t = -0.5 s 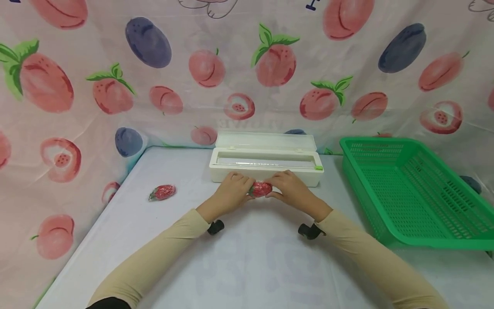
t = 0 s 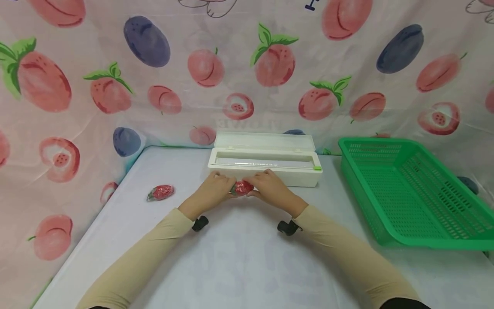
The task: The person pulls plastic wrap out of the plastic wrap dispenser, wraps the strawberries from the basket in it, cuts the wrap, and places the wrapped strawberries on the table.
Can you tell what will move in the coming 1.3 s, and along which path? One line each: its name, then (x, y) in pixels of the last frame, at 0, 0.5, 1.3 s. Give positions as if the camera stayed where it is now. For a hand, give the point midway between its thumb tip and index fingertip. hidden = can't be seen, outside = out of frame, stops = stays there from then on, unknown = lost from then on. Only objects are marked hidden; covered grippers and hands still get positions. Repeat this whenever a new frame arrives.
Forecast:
plastic-wrapped red strawberry: (242, 187) (213, 189) (184, 197)
left hand: (234, 191) (207, 191) (180, 199)
right hand: (246, 188) (221, 188) (193, 193)

